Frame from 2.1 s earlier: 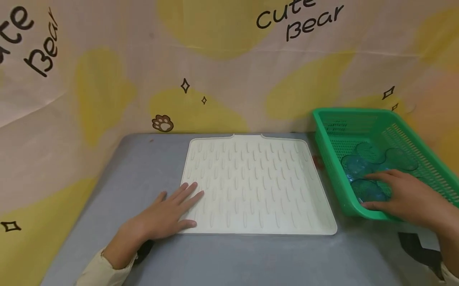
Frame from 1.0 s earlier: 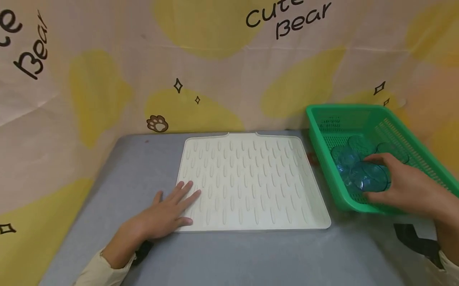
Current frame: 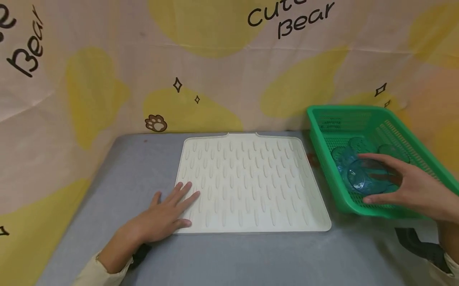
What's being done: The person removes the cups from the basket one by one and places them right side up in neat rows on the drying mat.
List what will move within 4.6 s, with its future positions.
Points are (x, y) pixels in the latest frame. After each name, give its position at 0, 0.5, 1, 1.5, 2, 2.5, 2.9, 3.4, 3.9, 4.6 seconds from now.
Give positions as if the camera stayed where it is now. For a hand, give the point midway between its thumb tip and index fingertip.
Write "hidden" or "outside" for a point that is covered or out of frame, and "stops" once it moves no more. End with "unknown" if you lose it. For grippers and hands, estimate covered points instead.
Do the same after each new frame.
clear blue cup: (365, 176) (365, 177) (334, 160) (274, 159) (245, 153) (228, 154) stops
right hand: (360, 178) (360, 179) (330, 162) (269, 158) (240, 152) (223, 151) (220, 147) (219, 148) (235, 155) (328, 158)

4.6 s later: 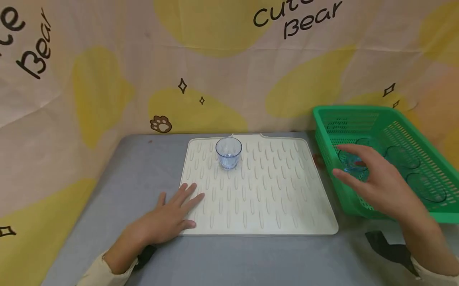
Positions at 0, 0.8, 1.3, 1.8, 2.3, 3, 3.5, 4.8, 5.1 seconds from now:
clear blue cup: (382, 179) (382, 179) (381, 175) (374, 182) (372, 186) (374, 172) (379, 161) (339, 155) (322, 155)
right hand: (334, 160) (369, 173) (377, 175) (373, 181) (368, 186) (371, 171) (375, 158) (334, 154) (317, 153)

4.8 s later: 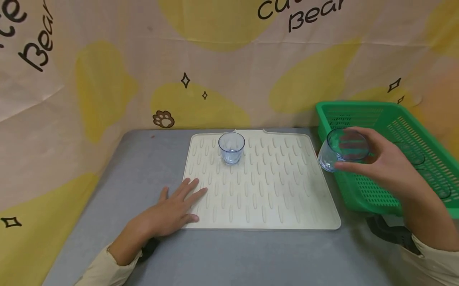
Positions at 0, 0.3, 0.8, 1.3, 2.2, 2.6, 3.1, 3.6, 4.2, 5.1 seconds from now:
clear blue cup: (343, 149) (325, 149) (294, 146) (274, 139) (267, 136) (261, 143) (261, 145) (261, 148) stops
right hand: (338, 149) (320, 148) (288, 143) (268, 135) (263, 133) (257, 139) (256, 142) (257, 144) (257, 145) (276, 156)

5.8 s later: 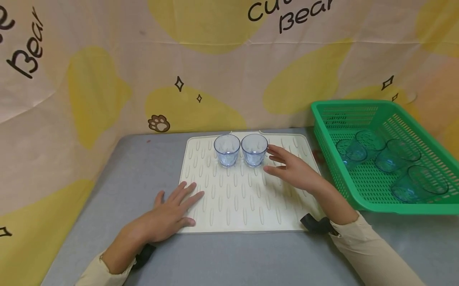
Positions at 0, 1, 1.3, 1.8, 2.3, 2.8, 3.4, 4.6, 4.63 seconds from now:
clear blue cup: (419, 184) (419, 184) (419, 184) (419, 184) (419, 184) (419, 184) (408, 184) (378, 174) (379, 175)
right hand: (264, 156) (261, 158) (262, 159) (294, 156) (378, 144) (400, 157) (400, 167) (375, 171) (375, 171)

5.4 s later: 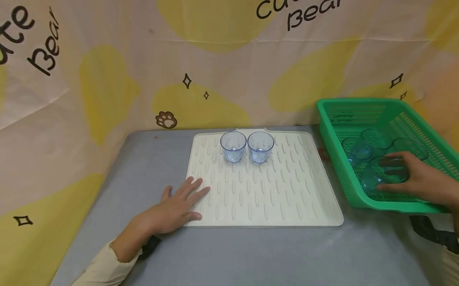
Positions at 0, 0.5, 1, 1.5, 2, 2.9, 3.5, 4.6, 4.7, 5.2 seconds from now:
clear blue cup: (384, 174) (391, 162) (392, 158) (383, 155) (376, 154) (357, 152) (333, 161) (294, 135) (294, 134) (290, 140)
right hand: (377, 172) (381, 160) (383, 155) (379, 153) (372, 151) (355, 154) (328, 159) (289, 131) (289, 129) (285, 134)

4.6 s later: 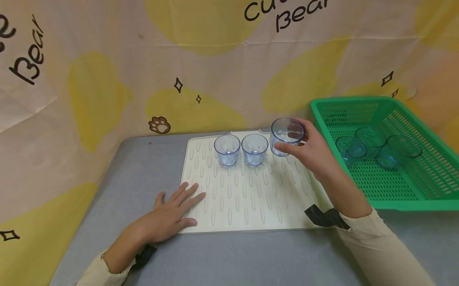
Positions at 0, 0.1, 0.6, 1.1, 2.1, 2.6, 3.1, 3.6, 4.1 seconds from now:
clear blue cup: (286, 136) (286, 135) (283, 141) (286, 143) stops
right hand: (282, 132) (281, 130) (278, 135) (281, 138) (281, 141) (286, 134) (288, 123) (335, 144) (352, 156)

